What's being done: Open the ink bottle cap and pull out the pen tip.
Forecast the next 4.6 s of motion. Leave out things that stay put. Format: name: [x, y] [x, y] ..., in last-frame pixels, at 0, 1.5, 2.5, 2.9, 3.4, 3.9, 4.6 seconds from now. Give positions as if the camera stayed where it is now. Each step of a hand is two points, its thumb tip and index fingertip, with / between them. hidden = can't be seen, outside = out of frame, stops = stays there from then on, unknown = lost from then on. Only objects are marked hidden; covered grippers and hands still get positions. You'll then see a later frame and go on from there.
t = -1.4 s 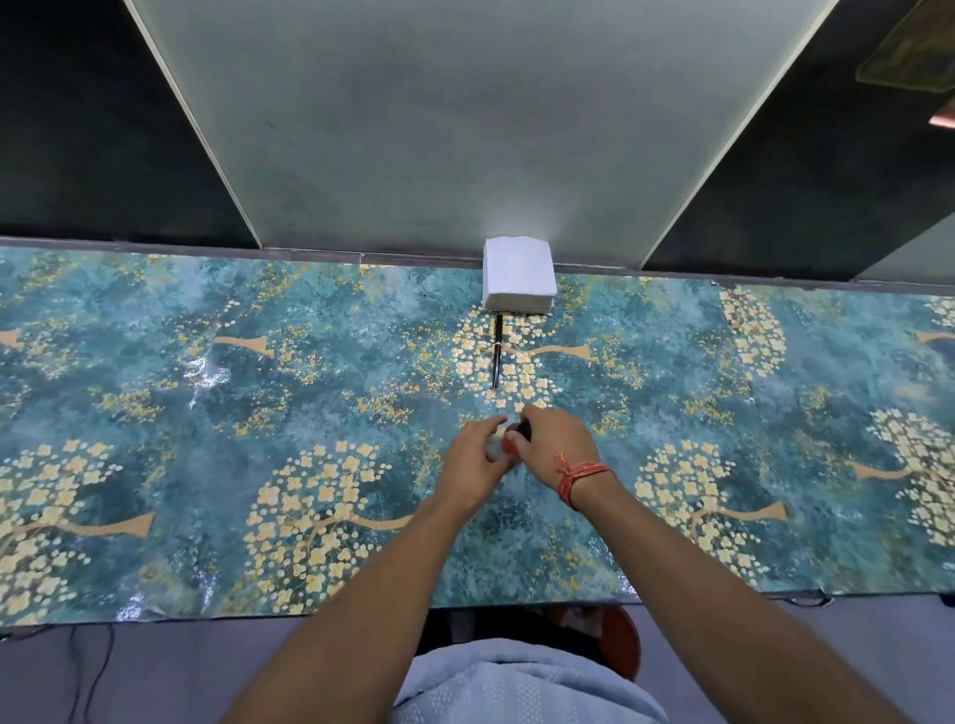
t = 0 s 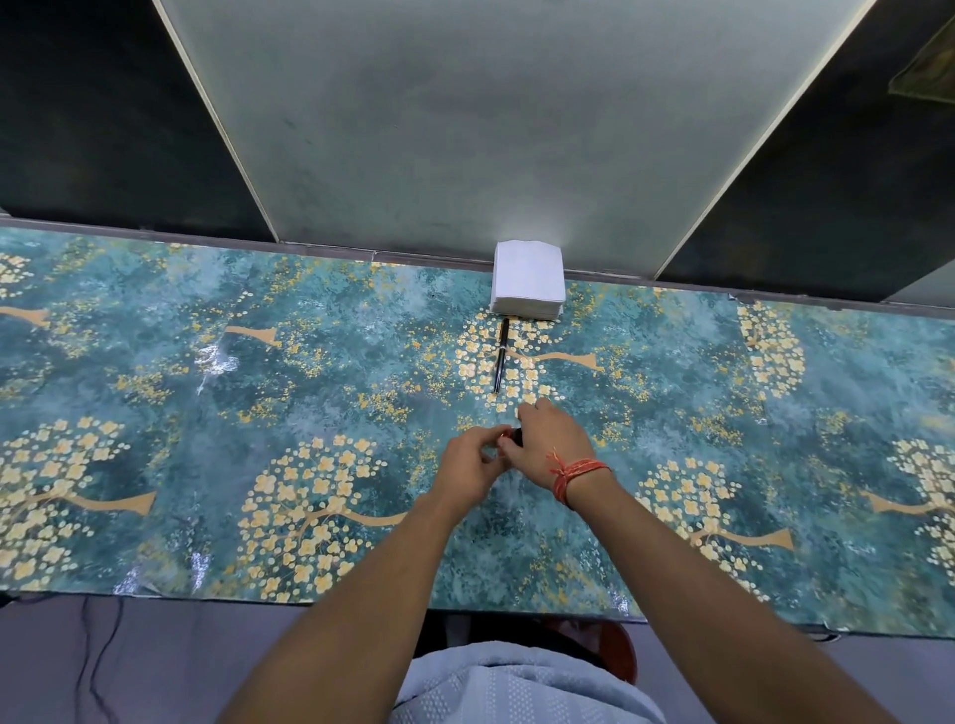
red ink bottle: [504, 443] [532, 447] stops
black round bottle cap: [515, 436] [569, 454] stops
black pen barrel: [498, 373] [498, 373] [487, 419] [494, 422] [506, 433] [501, 435] hidden
black pen cap with silver clip: [504, 333] [504, 333] [468, 402] [432, 402] stops
left hand: [511, 458]/[514, 430] [467, 454]/[449, 428] [467, 384]/[471, 398] [449, 396]/[436, 417] [491, 404]/[494, 411] stops
right hand: [507, 433]/[522, 427] [505, 344]/[516, 348] [488, 416]/[493, 438] [494, 424]/[486, 421] [487, 427]/[485, 431] [497, 419]/[491, 441] [491, 425]/[491, 439]

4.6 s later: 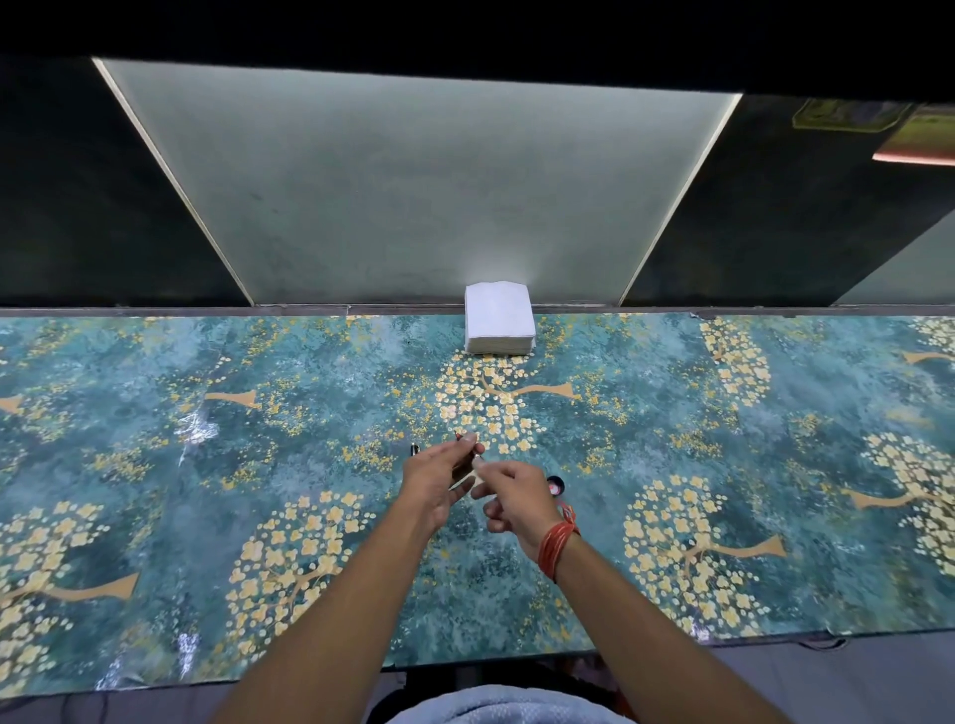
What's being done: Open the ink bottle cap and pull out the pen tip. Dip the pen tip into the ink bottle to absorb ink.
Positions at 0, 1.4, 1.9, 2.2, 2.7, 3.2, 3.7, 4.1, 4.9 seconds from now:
black pen barrel: hidden [500, 465] [490, 480] [463, 494] [454, 494] [466, 533] [466, 533] [466, 533] hidden
black pen grip section: [469, 452] [433, 458] hidden hidden hidden [411, 484] stops
orange-red pen tip with ink tube: hidden hidden [463, 465] [422, 490] [426, 491] [498, 473] [513, 473] [539, 470] [523, 476]
left hand: [476, 441]/[478, 446] [451, 442]/[447, 454] [443, 439]/[448, 443] [407, 433]/[423, 444] [425, 473]/[426, 445] [489, 465]/[488, 437] [508, 456]/[505, 436] [486, 456]/[491, 451] [518, 482]/[528, 470]
right hand: [474, 465]/[475, 479] [499, 464]/[498, 458] [482, 476]/[491, 484] [459, 490]/[467, 502] [456, 477]/[457, 489] [501, 480]/[495, 471] [515, 474]/[509, 464] [553, 469]/[550, 469] [526, 468]/[526, 478]

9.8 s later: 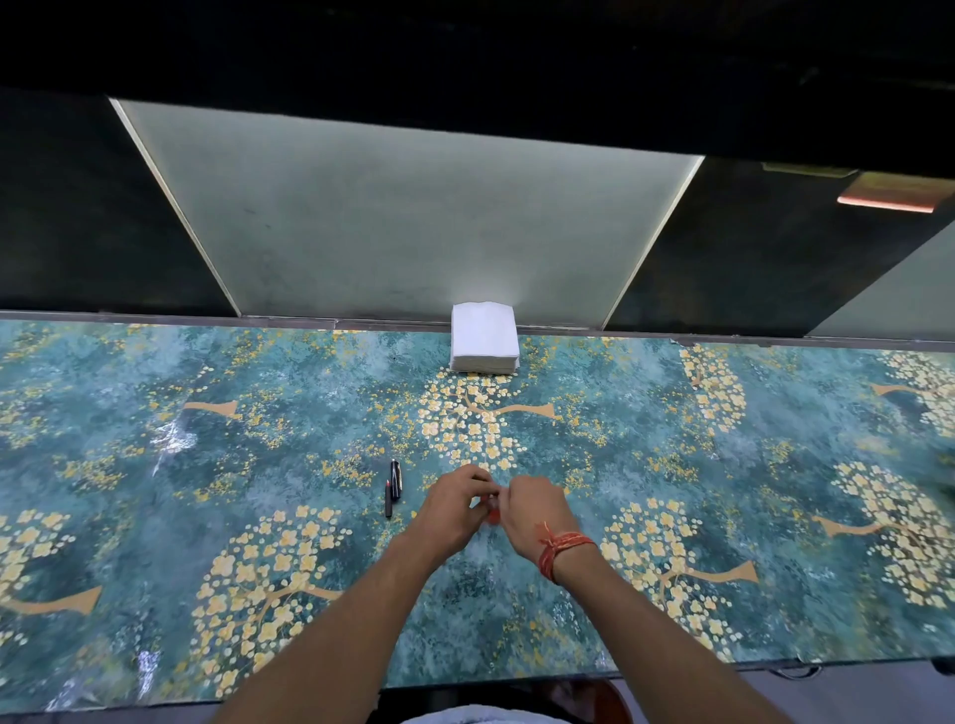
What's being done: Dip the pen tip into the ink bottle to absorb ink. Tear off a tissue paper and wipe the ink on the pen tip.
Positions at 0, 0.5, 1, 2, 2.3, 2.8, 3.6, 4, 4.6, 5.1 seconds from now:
orange-red pen tip with ink tube: [497, 497] [495, 497] [495, 498] [488, 500] [473, 480] [442, 373] [436, 367] [436, 363] hidden hidden
white tissue sheet: hidden hidden hidden hidden hidden [482, 323] [479, 326] [482, 314] [467, 335] [471, 376]
left hand: [490, 499]/[500, 491] [493, 499]/[499, 500] [492, 500]/[500, 497] [479, 498]/[492, 506] [474, 488]/[478, 480] [442, 379]/[443, 375] [436, 368]/[435, 365] [435, 366]/[434, 361] [450, 382]/[460, 375] [461, 410]/[475, 397]
right hand: [504, 486]/[512, 502] [499, 496]/[509, 508] [500, 495]/[506, 503] [501, 523]/[487, 537] [480, 500]/[470, 523] [471, 349]/[475, 351] [473, 345]/[476, 346] [484, 333]/[489, 344] [457, 366]/[457, 361] [482, 386]/[485, 371]

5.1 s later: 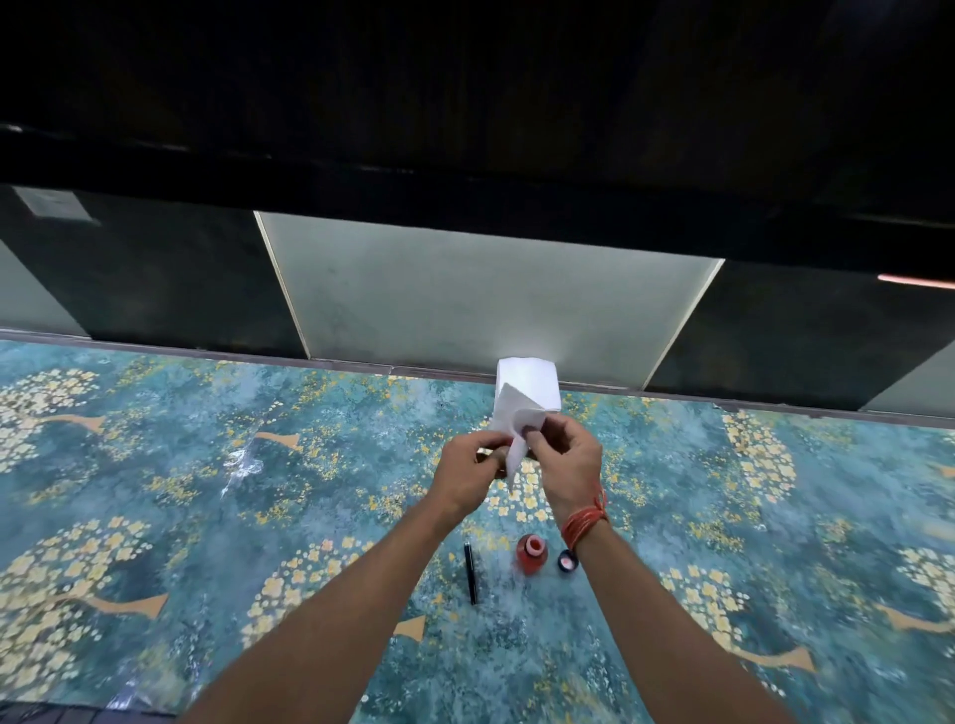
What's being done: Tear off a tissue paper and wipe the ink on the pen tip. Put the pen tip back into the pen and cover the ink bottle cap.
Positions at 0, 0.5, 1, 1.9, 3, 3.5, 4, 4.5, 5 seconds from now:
white tissue sheet: [516, 422] [512, 445] [512, 443] [515, 449] [520, 451] [534, 461] [514, 459] stops
left hand: [505, 454]/[518, 443] [521, 470]/[525, 461] [514, 461]/[518, 459] [518, 474]/[517, 480] [518, 485]/[522, 494] [480, 485]/[487, 480] [472, 474]/[476, 475] [480, 488]/[482, 486] [483, 501]/[489, 499]
right hand: [526, 433]/[529, 419] [520, 440]/[520, 433] [510, 447]/[513, 449] [513, 445]/[521, 453] [514, 452]/[519, 456] [541, 468]/[536, 462] [526, 451]/[519, 458] [565, 470]/[553, 482] [491, 486]/[490, 487]

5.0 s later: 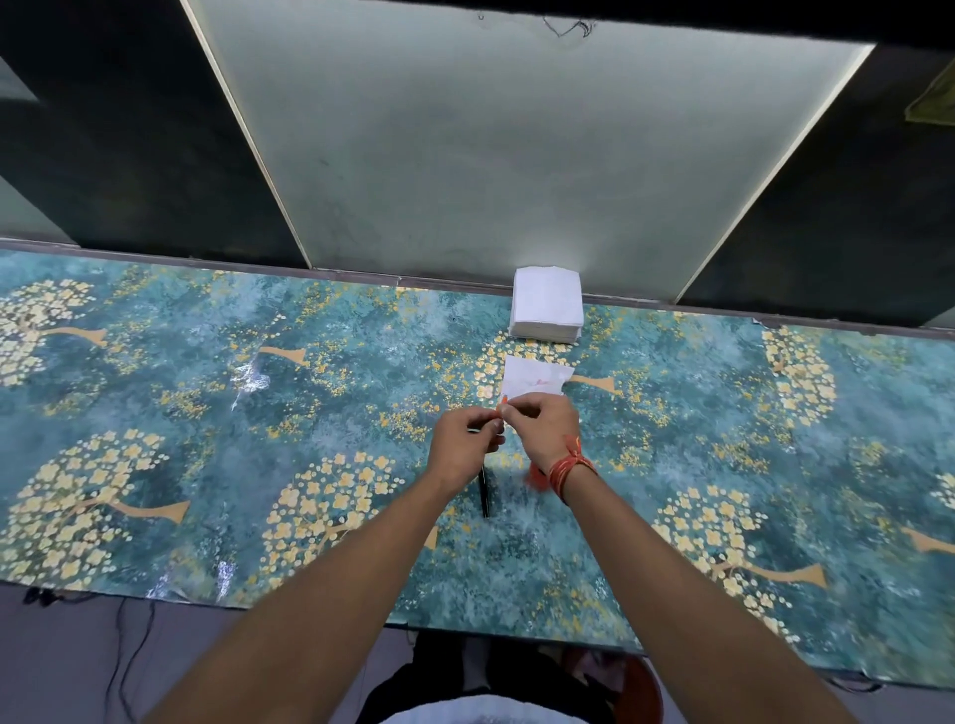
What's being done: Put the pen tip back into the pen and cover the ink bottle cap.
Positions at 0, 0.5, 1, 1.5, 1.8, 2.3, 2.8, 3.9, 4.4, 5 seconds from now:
black pen barrel: [483, 491] [483, 491] [480, 450] [473, 431] [470, 427] [463, 428] [412, 460] [450, 443] [494, 427] [506, 428]
black pen grip section: hidden hidden hidden hidden hidden hidden [437, 456] [448, 397] [501, 380] [511, 388]
left hand: [496, 421]/[503, 419] [477, 454]/[471, 471] [487, 450]/[482, 453] [485, 430]/[482, 425] [484, 422]/[481, 416] [478, 421]/[479, 418] [406, 441]/[405, 440] [444, 433]/[453, 422] [493, 412]/[504, 408] [505, 412]/[513, 409]
right hand: [505, 406]/[504, 407] [496, 400]/[498, 402] [497, 400]/[493, 401] [491, 388]/[489, 389] [487, 396]/[484, 395] [475, 410]/[476, 406] [453, 431]/[454, 433] [451, 405]/[449, 409] [496, 387]/[492, 383] [507, 375]/[504, 373]

